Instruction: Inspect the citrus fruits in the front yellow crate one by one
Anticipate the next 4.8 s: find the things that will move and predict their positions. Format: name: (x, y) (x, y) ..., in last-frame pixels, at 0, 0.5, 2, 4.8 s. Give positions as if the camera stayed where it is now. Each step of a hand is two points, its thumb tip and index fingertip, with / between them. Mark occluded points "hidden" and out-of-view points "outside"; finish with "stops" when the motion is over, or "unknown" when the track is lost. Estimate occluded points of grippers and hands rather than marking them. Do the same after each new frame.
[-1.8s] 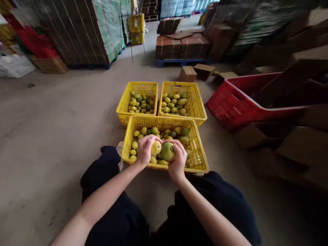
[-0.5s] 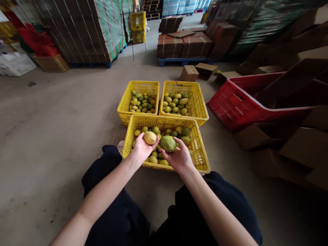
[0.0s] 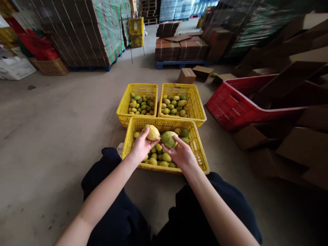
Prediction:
left hand: (149, 127)/(152, 127) (165, 142)/(158, 126) (147, 126)/(153, 128) (125, 163)/(127, 162)
right hand: (172, 136)/(172, 134) (167, 143)/(181, 131) (172, 140)/(168, 132) (190, 175)/(187, 171)

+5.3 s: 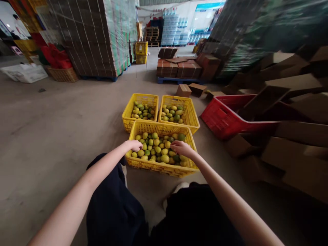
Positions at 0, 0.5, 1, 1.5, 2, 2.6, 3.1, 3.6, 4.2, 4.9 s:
large green and yellow citrus fruit: hidden hidden (172, 144) (180, 141) (179, 135) (171, 127) hidden hidden (175, 122) (166, 122)
small yellow-green lemon: hidden hidden hidden hidden hidden (154, 118) (163, 123) (159, 123) (155, 124) (152, 124)
left hand: (138, 151)/(141, 151) (143, 150)/(141, 151) (141, 155)/(143, 152) (148, 157)/(149, 152) (154, 152)/(151, 147) (152, 112)/(158, 118) (168, 125)/(164, 121) (162, 120)/(160, 118) (154, 116)/(159, 119) (150, 116)/(155, 118)
right hand: (169, 148)/(169, 148) (159, 154)/(160, 153) (169, 138)/(168, 141) (181, 136)/(179, 137) (182, 128)/(178, 130) (173, 119)/(170, 123) unknown

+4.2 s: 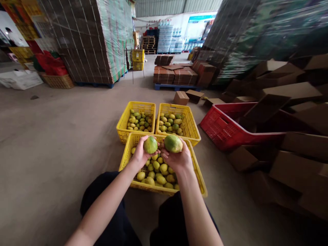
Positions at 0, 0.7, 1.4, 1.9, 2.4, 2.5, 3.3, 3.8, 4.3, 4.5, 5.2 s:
large green and yellow citrus fruit: (173, 143) (163, 144) (155, 148) (156, 150) (156, 151) (157, 152) (161, 148) (161, 149) (160, 148) (162, 146) (162, 152)
small yellow-green lemon: (150, 145) (146, 146) (144, 148) (143, 149) (144, 147) (145, 146) (144, 144) stops
right hand: (178, 136)/(170, 139) (160, 147)/(164, 138) (148, 154)/(153, 139) (158, 148)/(154, 141) (159, 145)/(155, 142) (161, 143)/(158, 142) (165, 140)/(160, 142) (164, 141)/(160, 143) (164, 139)/(159, 142) (166, 138)/(161, 140) (166, 144)/(163, 144)

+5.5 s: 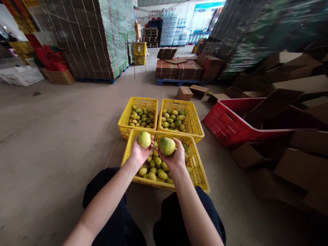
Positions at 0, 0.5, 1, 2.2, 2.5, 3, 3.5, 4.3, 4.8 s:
right hand: (172, 139)/(168, 140) (174, 140)/(170, 141) (173, 138)/(170, 140) (166, 138)/(165, 139) (168, 135)/(164, 138) (165, 138)/(164, 138) (167, 136)/(163, 138) (169, 138)/(166, 140) (169, 141)/(167, 141)

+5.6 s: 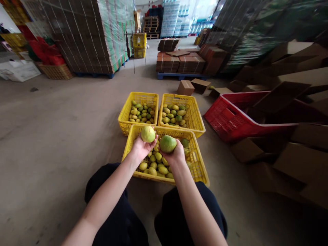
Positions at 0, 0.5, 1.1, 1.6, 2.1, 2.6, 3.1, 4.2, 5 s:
large green and yellow citrus fruit: (168, 144) (168, 144) (167, 142) (168, 135) (168, 135) (166, 135) (172, 131) (171, 132) (165, 137)
left hand: (146, 132)/(152, 128) (147, 127)/(155, 131) (152, 128)/(155, 129) (146, 128)/(156, 127) (146, 127)/(156, 129) (149, 127)/(155, 128) (159, 136)/(150, 123) (160, 137)/(152, 125) (143, 130)/(152, 131)
right hand: (172, 138)/(170, 138) (172, 140)/(169, 138) (172, 134)/(167, 135) (173, 131)/(166, 130) (174, 131)/(162, 132) (171, 131)/(165, 132) (163, 134)/(180, 130) (164, 139)/(178, 129) (171, 133)/(164, 133)

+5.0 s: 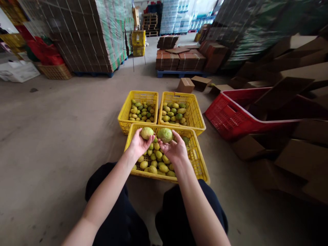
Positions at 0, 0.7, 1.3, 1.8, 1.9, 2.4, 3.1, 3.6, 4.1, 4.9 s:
large green and yellow citrus fruit: (165, 135) (167, 136) (169, 137) (174, 140) (173, 140) (170, 142) (169, 142) (169, 142) (165, 137) (179, 139)
small yellow-green lemon: (147, 133) (148, 134) (147, 137) (147, 136) (148, 136) (150, 138) (149, 138) (149, 137) (149, 133) (151, 149)
left hand: (143, 129)/(151, 129) (143, 129)/(153, 130) (145, 126)/(151, 127) (144, 126)/(147, 125) (145, 127)/(147, 125) (147, 130)/(148, 128) (146, 130)/(148, 130) (146, 130)/(148, 128) (142, 129)/(147, 125) (151, 143)/(155, 143)
right hand: (171, 131)/(164, 131) (173, 132)/(165, 132) (176, 130)/(165, 127) (181, 130)/(177, 129) (180, 131)/(177, 130) (175, 134)/(174, 132) (174, 135)/(174, 133) (174, 134)/(173, 132) (173, 133)/(169, 131) (185, 133)/(181, 129)

